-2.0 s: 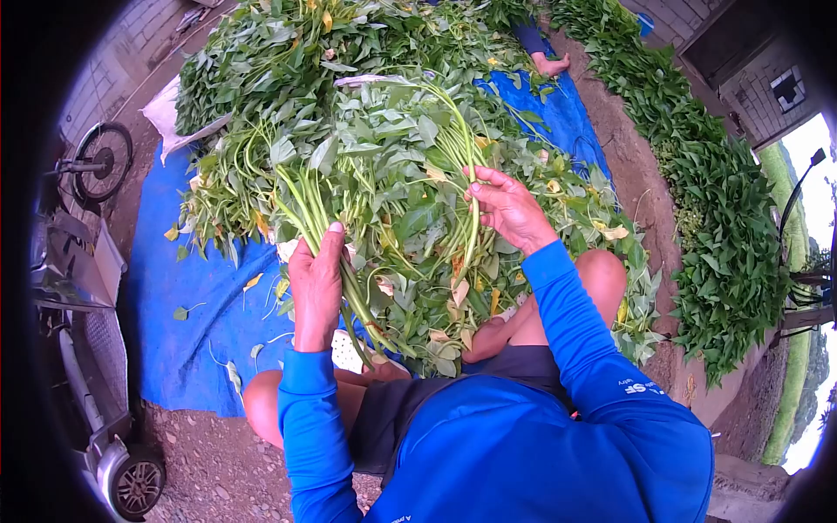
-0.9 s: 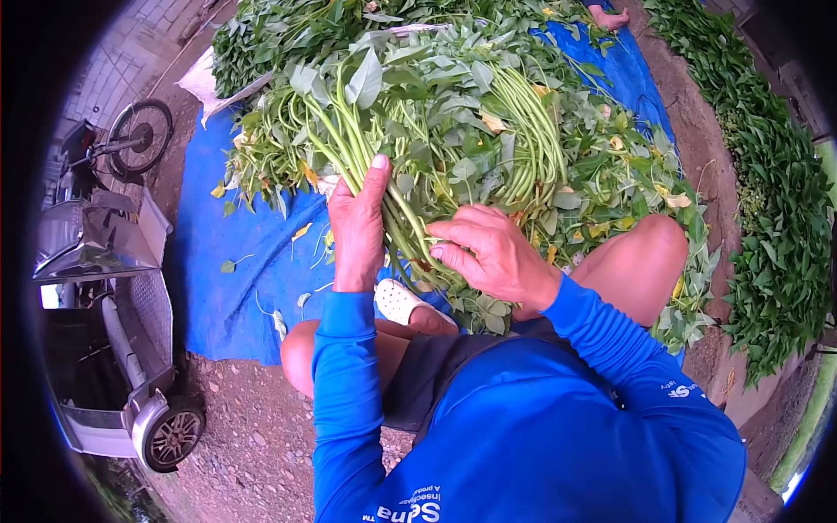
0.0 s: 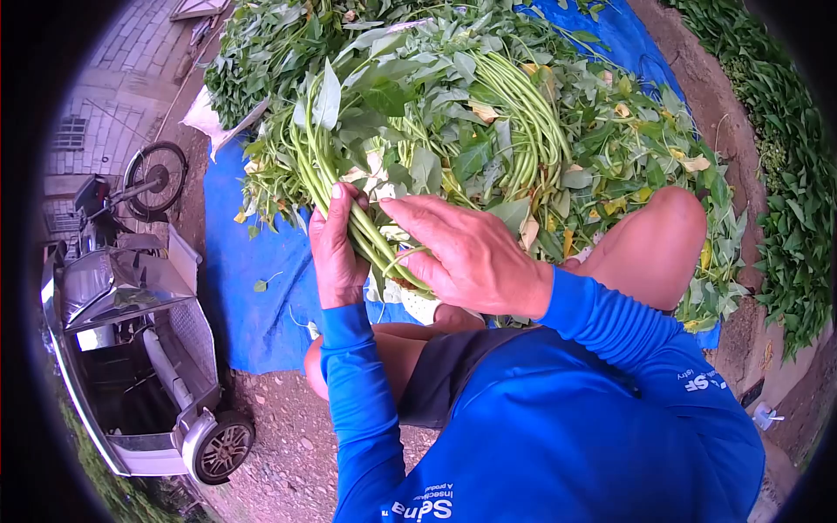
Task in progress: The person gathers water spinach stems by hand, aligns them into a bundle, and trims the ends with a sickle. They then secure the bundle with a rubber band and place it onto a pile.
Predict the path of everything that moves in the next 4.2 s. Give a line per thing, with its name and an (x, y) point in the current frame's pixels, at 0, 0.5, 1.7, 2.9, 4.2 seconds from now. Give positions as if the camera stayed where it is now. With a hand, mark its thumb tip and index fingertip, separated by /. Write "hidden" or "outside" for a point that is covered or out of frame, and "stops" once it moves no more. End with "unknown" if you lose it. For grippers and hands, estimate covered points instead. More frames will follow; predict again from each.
bundle of water spinach stems: (330, 190) (317, 189) (279, 235) (255, 236) (446, 229)
water spinach stem: hidden hidden (389, 280) (432, 138) hidden
left hand: (336, 188)/(352, 192) (306, 195)/(328, 198) (252, 215)/(265, 213) (259, 227)/(273, 232) (462, 278)/(466, 251)
right hand: (412, 254)/(393, 219) (428, 377)/(423, 359) (481, 305)/(483, 294) (436, 150)/(431, 121) (457, 217)/(430, 209)

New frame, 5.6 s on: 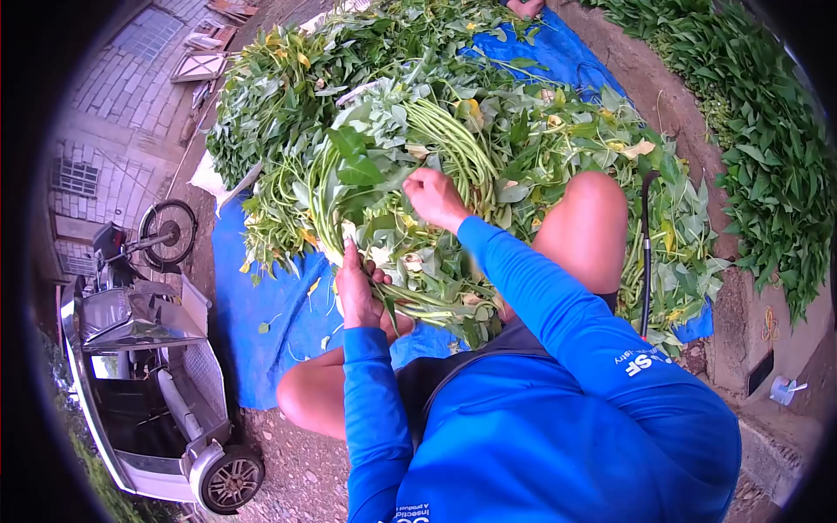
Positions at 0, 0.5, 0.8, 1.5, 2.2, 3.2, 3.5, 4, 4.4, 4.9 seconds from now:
bundle of water spinach stems: (333, 235) (332, 207) (347, 197) (342, 223) (364, 227) (319, 226) (313, 214) (309, 220) (301, 214) (303, 227)
left hand: (348, 240)/(362, 259) (347, 210)/(363, 219) (359, 191)/(375, 201) (355, 219)/(368, 228) (365, 212)/(388, 220) (337, 220)/(339, 229) (331, 219)/(334, 231) (334, 219)/(334, 228) (317, 221)/(318, 230) (323, 218)/(323, 226)
right hand: (409, 185)/(408, 188) (454, 125)/(464, 118) (446, 149)/(458, 148) (393, 164)/(393, 156) (410, 246)/(408, 240) (433, 247)/(435, 246) (387, 215)/(381, 205) (410, 239)/(423, 235) (410, 251)/(408, 247) (538, 119)/(546, 112)

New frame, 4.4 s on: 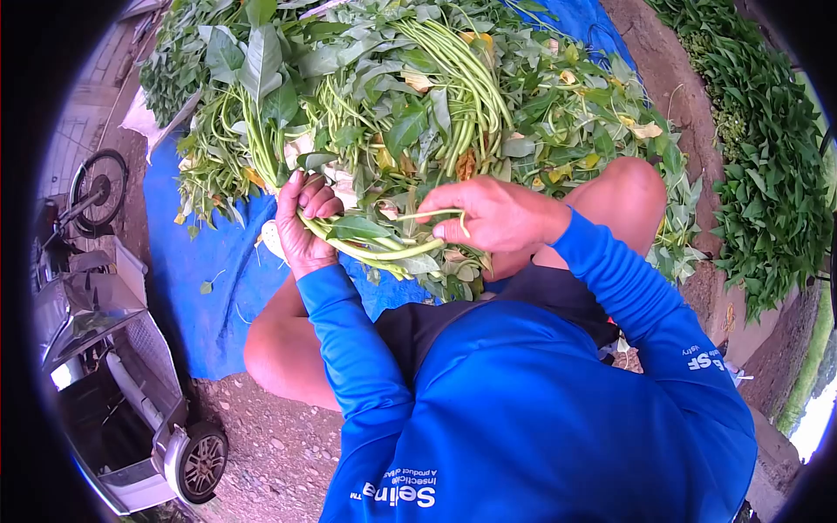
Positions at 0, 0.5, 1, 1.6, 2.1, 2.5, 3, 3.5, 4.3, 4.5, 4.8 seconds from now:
bundle of water spinach stems: (272, 167) (267, 181) (304, 172) (302, 172) (313, 166) (344, 167) (334, 170) (335, 161) stops
water spinach stem: hidden hidden hidden outside (405, 23) hidden hidden hidden hidden hidden hidden
left hand: (291, 175)/(293, 188) (295, 167)/(295, 178) (341, 164)/(341, 174) (334, 164)/(336, 169) (347, 153)/(350, 164) (366, 160)/(385, 159) (363, 157)/(369, 159) (360, 149)/(362, 154) (363, 168)/(369, 170) (367, 164)/(375, 165) (367, 159)/(372, 163)
right hand: (439, 228)/(432, 219) (593, 87)/(600, 82) (464, 83)/(471, 73) (441, 17)/(444, 14) (429, 63)/(445, 44) (380, 188)/(375, 164) (428, 229)/(423, 211) (469, 255)/(456, 236) (361, 122)/(365, 106) (383, 124)/(385, 113) (421, 139)/(414, 133)

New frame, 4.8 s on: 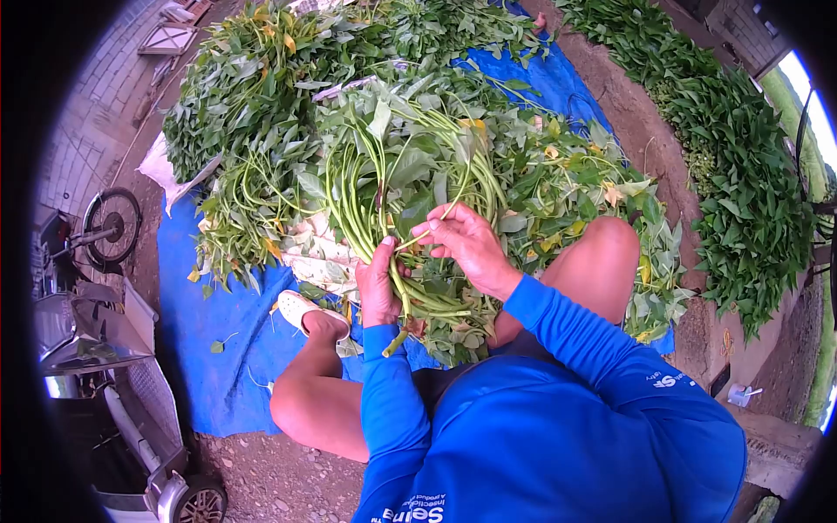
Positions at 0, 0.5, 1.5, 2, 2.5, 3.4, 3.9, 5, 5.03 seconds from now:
bundle of water spinach stems: (361, 235) (360, 241) (393, 234) (400, 225) (390, 229) (388, 270) (375, 260) (351, 256) (353, 256)
left hand: (388, 238)/(391, 241) (387, 236)/(385, 237) (417, 245)/(418, 244) (439, 233)/(427, 235) (423, 230)/(416, 238) (421, 271)/(419, 275) (400, 261)/(398, 268) (385, 260)/(383, 267) (386, 259)/(383, 267)
right hand: (434, 222)/(427, 217) (524, 190)/(513, 188) (491, 117)/(488, 121) (467, 285)/(474, 275) (514, 208)/(511, 191) (442, 304)/(437, 289) (373, 214)/(374, 215) (444, 145)/(448, 139) (440, 147)/(443, 145)

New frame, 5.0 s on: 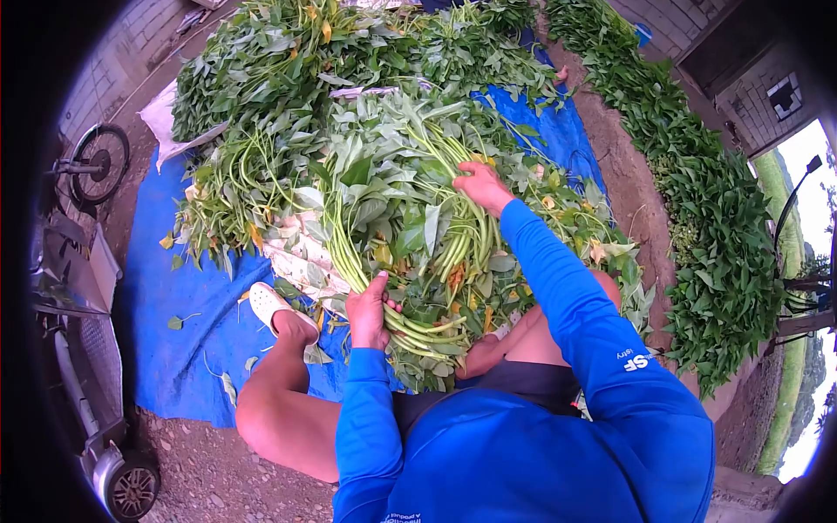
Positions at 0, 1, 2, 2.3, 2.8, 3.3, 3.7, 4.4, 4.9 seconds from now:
bundle of water spinach stems: (351, 264) (340, 259) (354, 263) (361, 264) (342, 262) (321, 261) (335, 262) (313, 250) (354, 261)
water spinach stem: hidden (419, 130) (363, 221) hidden hidden hidden hidden hidden hidden
left hand: (384, 275)/(379, 282) (378, 276)/(373, 279) (365, 255)/(382, 263) (391, 269)/(387, 266) (366, 261)/(363, 271) (347, 261)/(347, 269) (356, 269)/(356, 281) (318, 262)/(326, 281) (365, 268)/(372, 276)
right hand: (455, 176)/(457, 175) (431, 166)/(443, 155) (367, 244)/(374, 247) (365, 247)/(365, 244) (456, 329)/(447, 319) (484, 365)/(482, 359) (408, 316)/(399, 306) (550, 231)/(556, 210) (415, 278)/(422, 269)

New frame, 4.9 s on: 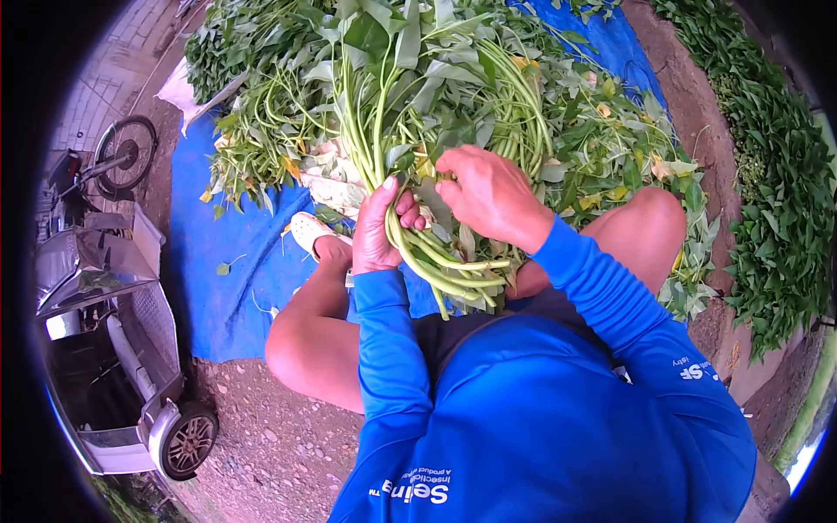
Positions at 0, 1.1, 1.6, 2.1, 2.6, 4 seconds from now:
bundle of water spinach stems: (374, 173) (337, 170) (350, 173) (357, 171) (405, 185) (359, 181)
water spinach stem: hidden hidden (499, 41) (487, 13) (417, 173) hidden
left hand: (386, 179)/(397, 187) (370, 163)/(372, 173) (385, 161)/(385, 170) (393, 164)/(393, 167) (429, 180)/(436, 184) (394, 182)/(392, 191)
right hand: (442, 185)/(451, 174) (577, 113)/(577, 102) (531, 68)/(532, 60) (551, 68)/(545, 55) (469, 212)/(466, 198) (480, 129)/(509, 114)

